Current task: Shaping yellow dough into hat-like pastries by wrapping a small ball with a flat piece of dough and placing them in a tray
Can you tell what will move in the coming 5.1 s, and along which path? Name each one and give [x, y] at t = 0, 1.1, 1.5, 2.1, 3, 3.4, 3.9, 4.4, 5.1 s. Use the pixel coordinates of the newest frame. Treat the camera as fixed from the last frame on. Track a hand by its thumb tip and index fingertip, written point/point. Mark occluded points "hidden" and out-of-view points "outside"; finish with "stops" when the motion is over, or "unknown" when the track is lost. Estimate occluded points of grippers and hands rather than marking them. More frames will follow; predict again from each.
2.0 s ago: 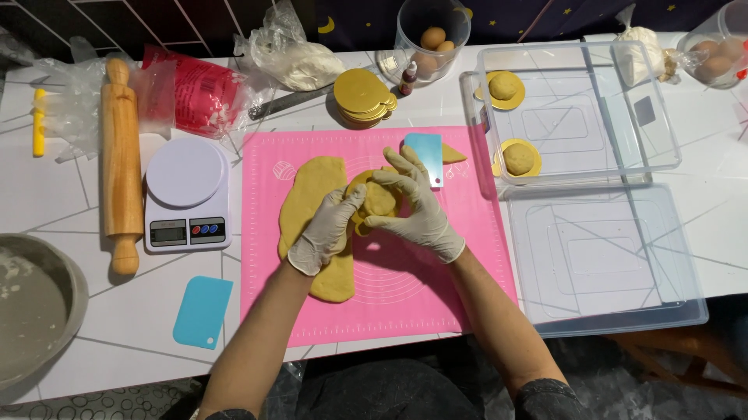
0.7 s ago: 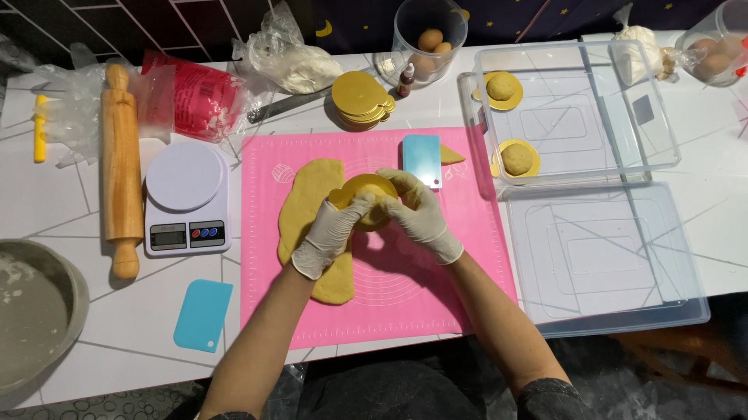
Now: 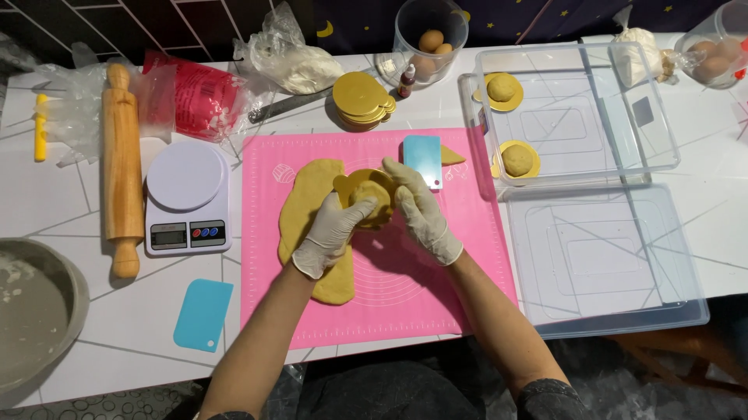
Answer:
left hand: [380, 198]/[371, 184] [387, 206]/[377, 194] [381, 197]/[380, 190] [378, 192]/[369, 189] [373, 187]/[368, 179] [363, 185]/[370, 167] [385, 191]/[374, 167] [375, 191]/[373, 178] [355, 177]/[350, 161]
right hand: [405, 188]/[394, 160] [401, 201]/[372, 183] [395, 200]/[376, 180] [372, 195]/[372, 175] [390, 183]/[384, 175] [396, 178]/[393, 177] [381, 183]/[382, 178] [392, 173]/[393, 184] [378, 196]/[382, 181]

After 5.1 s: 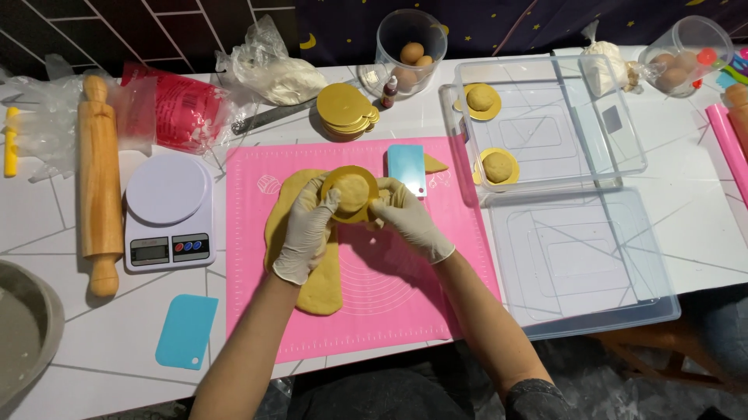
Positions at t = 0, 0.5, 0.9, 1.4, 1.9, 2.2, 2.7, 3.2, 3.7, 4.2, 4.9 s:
dough ball on gold cake board: [351, 194] [357, 203] [358, 209] [484, 121] [517, 128] [504, 128] [516, 127] [512, 132] stops
blue dough scraper: [407, 169] [407, 169] [407, 169] [407, 169] [407, 169] [407, 169] [407, 169] [407, 169] [406, 168] [433, 169] [429, 185]
left hand: [340, 187]/[334, 171] [338, 187]/[340, 177] [341, 187]/[345, 173] [336, 198]/[319, 169] [335, 197]/[314, 169] [335, 199]/[314, 169] [334, 199]/[314, 169] [336, 200]/[314, 170] [379, 209]/[375, 178] [384, 206]/[378, 197] [378, 228]/[377, 196]
right hand: [363, 206]/[367, 190] [370, 185]/[373, 192] [376, 191]/[372, 194] [509, 126]/[506, 124] [536, 123]/[530, 123] [527, 121]/[525, 116] [538, 128]/[542, 112] [540, 123]/[535, 119] [381, 180]/[429, 158] [431, 173]/[436, 174] [429, 186]/[453, 163]

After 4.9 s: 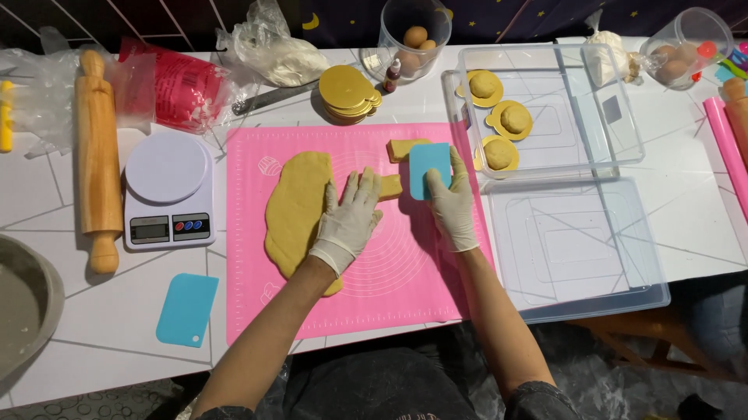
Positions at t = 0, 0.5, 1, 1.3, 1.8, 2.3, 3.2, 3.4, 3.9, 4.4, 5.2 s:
blue dough scraper: [430, 170] [388, 175] [385, 186] [373, 160] [413, 172] [433, 160] stops
yellow dough chunk: [383, 187] [366, 189] [365, 188] [364, 186] [366, 186] [352, 184] [356, 193] stops
left hand: [379, 212]/[379, 180] [372, 192]/[363, 178] [369, 190]/[365, 183] [366, 192]/[363, 183] [379, 197]/[370, 181] [361, 185]/[355, 175] [189, 210]/[174, 200] [178, 225]/[160, 215] [179, 225]/[167, 222] [360, 189]/[361, 176] [369, 201]/[359, 193]
right hand: [431, 170]/[455, 147] [385, 187]/[399, 143] [398, 224]/[370, 178] [372, 172]/[382, 134] [411, 172]/[419, 141] [433, 159]/[446, 142] stops

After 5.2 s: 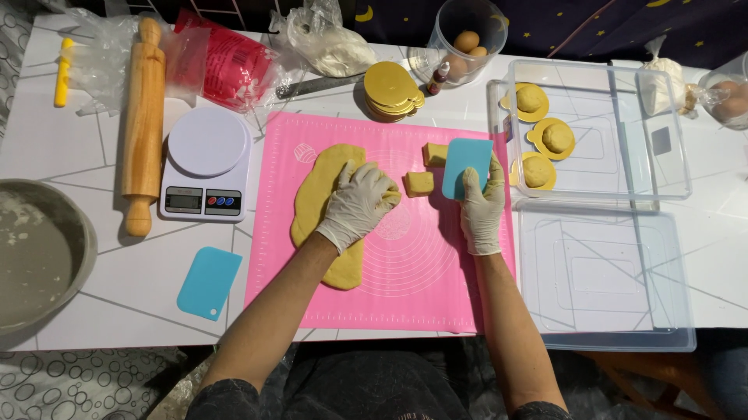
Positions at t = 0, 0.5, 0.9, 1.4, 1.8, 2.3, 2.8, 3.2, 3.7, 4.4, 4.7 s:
blue dough scraper: [467, 168] [468, 168] [468, 168] [468, 168] [469, 168] [468, 168] [435, 179] [420, 189] [418, 189] [425, 208] [471, 167]
yellow dough chunk: [390, 195] [373, 177] [215, 135] [214, 141] stops
yellow dough chunk: [420, 183] [420, 183] [420, 183] [420, 183] [421, 186] [414, 189] [404, 189] stops
left hand: [399, 201]/[390, 191] [386, 183]/[380, 164] [224, 134]/[215, 137] [414, 180]/[412, 163] [422, 195]/[419, 178] [425, 215]/[411, 196] [409, 195]/[400, 176] [404, 195]/[400, 181] [401, 192]/[397, 181] [404, 192]/[399, 177] [403, 201]/[403, 190]
right hand: [470, 170]/[488, 151] [472, 170]/[489, 153] [472, 170]/[488, 152] [472, 170]/[489, 153] [472, 171]/[489, 154] [472, 170]/[489, 153] [435, 185]/[458, 154] [424, 200]/[437, 156] [419, 202]/[427, 162] [426, 220]/[436, 181] [476, 165]/[494, 142]

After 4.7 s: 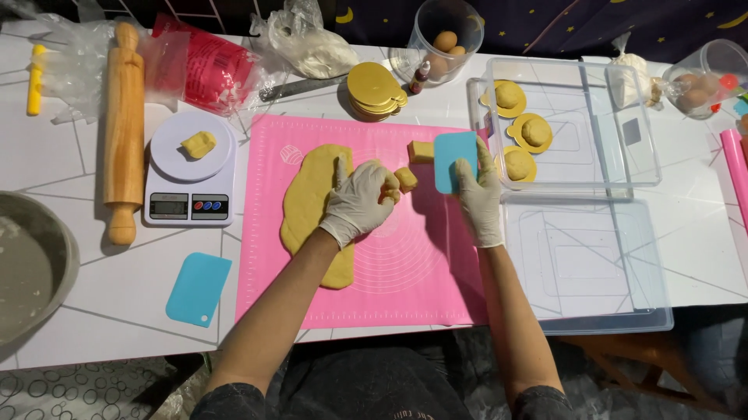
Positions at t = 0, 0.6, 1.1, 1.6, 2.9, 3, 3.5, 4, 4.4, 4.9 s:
blue dough scraper: [456, 162] [459, 165] [459, 164] [458, 164] [416, 177] [415, 179] [400, 155] [457, 160] [463, 159] [439, 169]
yellow dough chunk: [390, 187] [224, 116] [207, 128] [191, 139] stops
small yellow dough piece: [406, 178] [406, 178] [406, 178] [406, 178] [396, 182] [396, 183] [393, 181] [412, 172] [410, 190] [397, 192]
left hand: [392, 199]/[391, 188] [232, 122]/[230, 115] [237, 103]/[228, 86] [404, 190]/[405, 162] [400, 189]/[392, 179] [400, 188]/[393, 179] [387, 193]/[387, 178] [408, 194]/[408, 150] [410, 200]/[411, 176] [399, 196]/[396, 176]
right hand: [460, 161]/[476, 138] [464, 160]/[485, 144] [463, 162]/[484, 145] [462, 163]/[483, 145] [418, 186]/[431, 154] [418, 186]/[429, 153] [405, 172]/[408, 135] [463, 158]/[477, 137] [469, 159]/[489, 142] [444, 166]/[464, 141]

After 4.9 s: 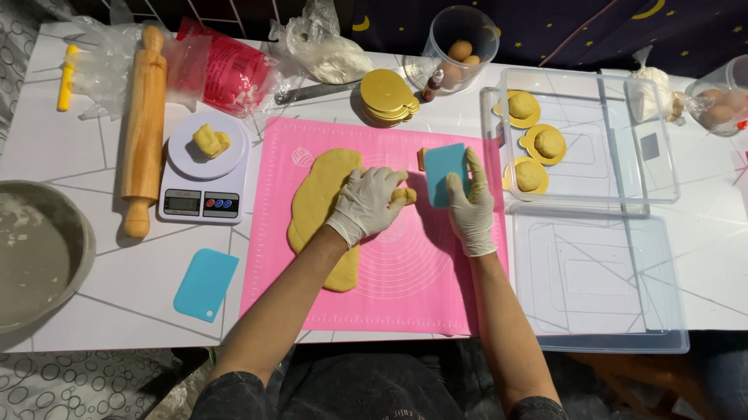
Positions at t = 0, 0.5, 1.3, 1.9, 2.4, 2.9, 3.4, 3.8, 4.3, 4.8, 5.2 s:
blue dough scraper: [446, 175] [409, 178] [452, 163] [451, 164] [480, 161] [479, 165] [478, 170] [450, 176] [414, 182] [437, 162] [459, 167]
small yellow dough piece: [403, 196] [397, 191] [242, 118] [207, 132] stops
tiny yellow dough piece: hidden hidden [419, 181] [419, 181] [419, 181] [419, 181] [427, 175] [408, 193] [402, 194] stops
left hand: [405, 200]/[404, 181] [395, 198]/[392, 190] [245, 122]/[240, 115] [298, 120]/[291, 94] [370, 164]/[360, 144] [370, 164]/[363, 144] [417, 194]/[432, 179] [410, 207]/[411, 170] [398, 197]/[398, 193] [403, 198]/[400, 189] [407, 200]/[404, 187]
right hand: [452, 172]/[473, 148] [413, 191]/[418, 155] [457, 162]/[477, 144] [456, 163]/[476, 143] [485, 157]/[505, 140] [484, 164]/[505, 152] [482, 170]/[506, 153] [452, 180]/[483, 151] [418, 199]/[427, 156] [438, 163]/[460, 135] [465, 169]/[486, 151]

